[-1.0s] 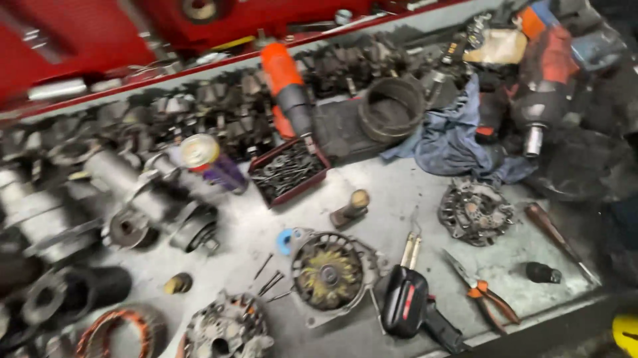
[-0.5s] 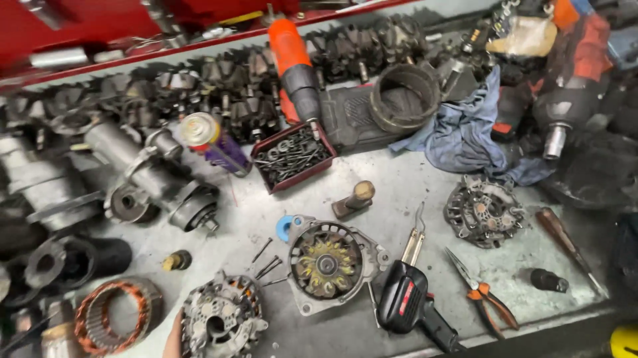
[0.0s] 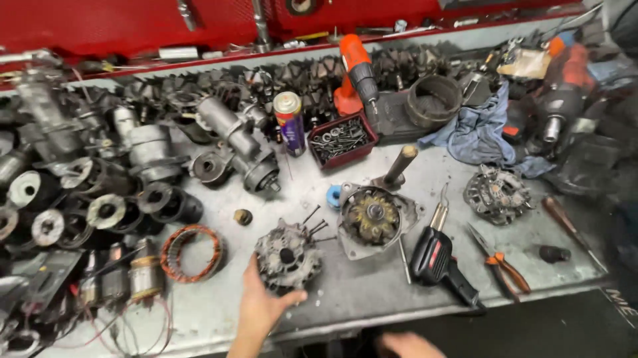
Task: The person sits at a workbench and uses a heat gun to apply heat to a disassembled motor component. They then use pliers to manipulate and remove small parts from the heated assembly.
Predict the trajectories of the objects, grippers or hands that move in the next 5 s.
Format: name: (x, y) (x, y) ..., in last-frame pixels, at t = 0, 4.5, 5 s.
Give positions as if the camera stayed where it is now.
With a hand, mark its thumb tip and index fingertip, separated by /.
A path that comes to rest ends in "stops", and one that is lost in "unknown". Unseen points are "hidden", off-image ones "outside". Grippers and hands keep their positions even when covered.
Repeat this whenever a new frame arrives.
alternator housing with rectifier and stator: (288, 259) (274, 285) (274, 285)

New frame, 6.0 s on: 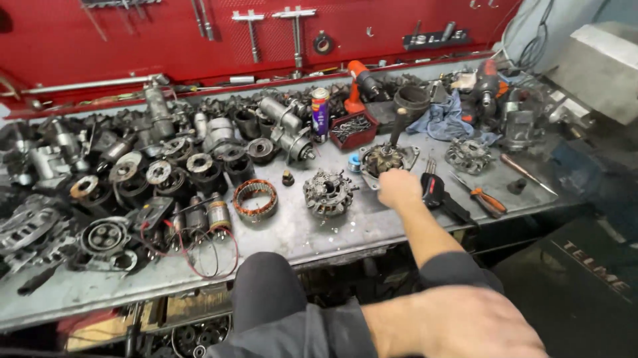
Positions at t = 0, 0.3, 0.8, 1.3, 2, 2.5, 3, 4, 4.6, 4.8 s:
alternator housing with rectifier and stator: (328, 193) (328, 193) (336, 198) (327, 199) (321, 193) (314, 198) stops
blue spool of solder wire: (355, 162) (355, 162) (355, 162) (355, 162) (354, 163) (353, 163) (339, 225) (328, 261) hidden hidden
left hand: (442, 335)/(471, 313) (408, 332)/(417, 319) (335, 184)/(334, 178) (318, 218)/(306, 188) (321, 219)/(292, 168) (331, 208)/(288, 183) (328, 207)/(341, 212) (344, 236)/(348, 242) (303, 206)/(293, 209) (309, 219)/(295, 203)
right hand: (383, 192)/(386, 190) (405, 160)/(399, 164) outside (328, 254)/(321, 234) (346, 165)/(345, 161) (353, 174)/(354, 152) (348, 232)/(345, 220) (371, 203)/(374, 202) (316, 221)/(320, 211) (317, 219)/(320, 212)

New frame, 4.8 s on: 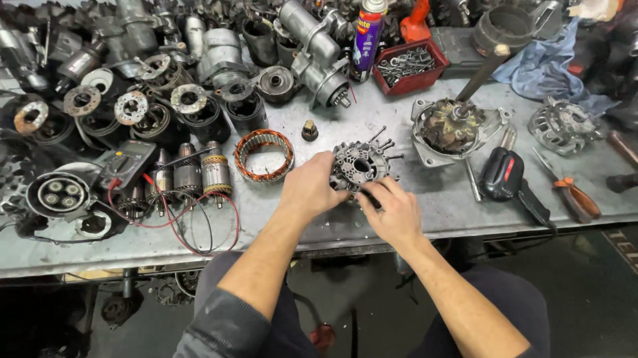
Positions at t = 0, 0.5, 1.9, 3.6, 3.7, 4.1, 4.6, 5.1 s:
orange-handled needle-nose pliers: (563, 184) (563, 184) (563, 184) hidden hidden (427, 236) (404, 222) (403, 219)
left hand: (345, 192)/(328, 166) (352, 185)/(330, 162) (338, 179)/(322, 168) (352, 185)/(348, 154) (352, 186)/(349, 157) (351, 188)/(345, 162) (353, 187)/(345, 163) (353, 187)/(349, 154)
right hand: (357, 196)/(362, 185) (363, 195)/(364, 184) (510, 209)/(529, 175) unknown

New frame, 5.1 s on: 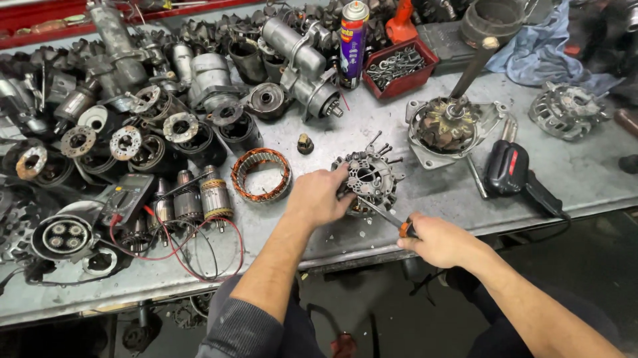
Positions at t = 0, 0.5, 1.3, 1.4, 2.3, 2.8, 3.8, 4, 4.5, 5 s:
alternator housing with rectifier and stator: (366, 182) (365, 184) (360, 181) (360, 179) (361, 184) (361, 180) (380, 180) stops
orange-handled needle-nose pliers: (406, 229) (456, 243) (578, 184) stops
black soldering gun with red label: (506, 168) (506, 168) (506, 168) (506, 168) (528, 186) outside (547, 269) (542, 256) (525, 242) (529, 242)
left hand: (352, 201)/(345, 167) (360, 210)/(344, 166) (365, 211)/(357, 200) (364, 209)/(356, 203) (342, 222)/(334, 157) (333, 200)/(321, 153) (380, 199)/(348, 177) (347, 180)/(340, 183) (337, 179)/(334, 181) (373, 212)/(350, 169)
right hand: (400, 244)/(413, 234) (456, 256)/(460, 250) (562, 194)/(599, 186) (558, 198)/(585, 186) (546, 219)/(554, 187) (574, 276)/(569, 231) (514, 303)/(486, 255) (522, 295)/(487, 254) (525, 301)/(483, 246) (538, 303)/(485, 242)

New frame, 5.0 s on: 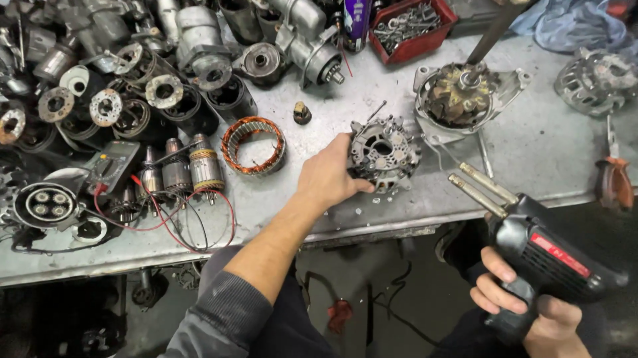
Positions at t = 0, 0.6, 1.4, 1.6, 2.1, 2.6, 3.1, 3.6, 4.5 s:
blue spool of solder wire: (323, 210) (317, 222) (340, 216) (340, 216) (340, 213) (341, 211) (346, 215) stops
black soldering gun with red label: (558, 254) (537, 245) (522, 243) (522, 244) (527, 241) (532, 238) (526, 242) (523, 243) (531, 243)
left hand: (374, 192)/(352, 143) (322, 175)/(334, 163) (339, 162)/(347, 174) (348, 164)/(344, 179) (339, 163)/(347, 175) (346, 161)/(353, 165) (351, 161)/(358, 169) (357, 164)/(363, 169) (357, 164)/(365, 170)
right hand: (551, 308)/(498, 233) (533, 294)/(485, 234) (515, 294)/(476, 235) (515, 295)/(476, 235) (519, 292)/(479, 233) (528, 288)/(483, 229) (520, 292)/(477, 233) (507, 295)/(475, 237) (510, 298)/(479, 233)

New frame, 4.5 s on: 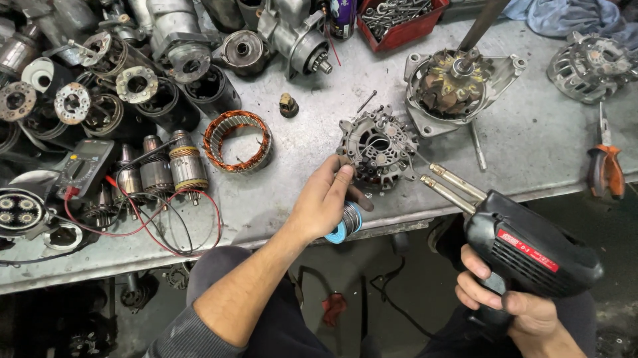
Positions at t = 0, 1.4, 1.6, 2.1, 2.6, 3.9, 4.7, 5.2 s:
blue spool of solder wire: (344, 223) (344, 223) (345, 222) (342, 221) (306, 229) (342, 220) (340, 249) (344, 248)
black soldering gun with red label: (531, 246) (530, 245) (531, 245) (529, 243) (502, 240) (524, 242) (505, 268) (501, 262)
left hand: (349, 168)/(358, 173) (349, 167)/(357, 173) (350, 167)/(357, 173) (345, 165)/(353, 169) (314, 179)/(309, 192) (339, 178)/(350, 178) (346, 204)/(342, 206) (351, 205)/(346, 207)
right hand: (513, 307)/(478, 238) (513, 307)/(478, 237) (515, 307)/(479, 234) (515, 305)/(476, 236) (488, 292)/(456, 236) (500, 287)/(471, 250) (471, 301)/(456, 276) (471, 297)/(458, 260)

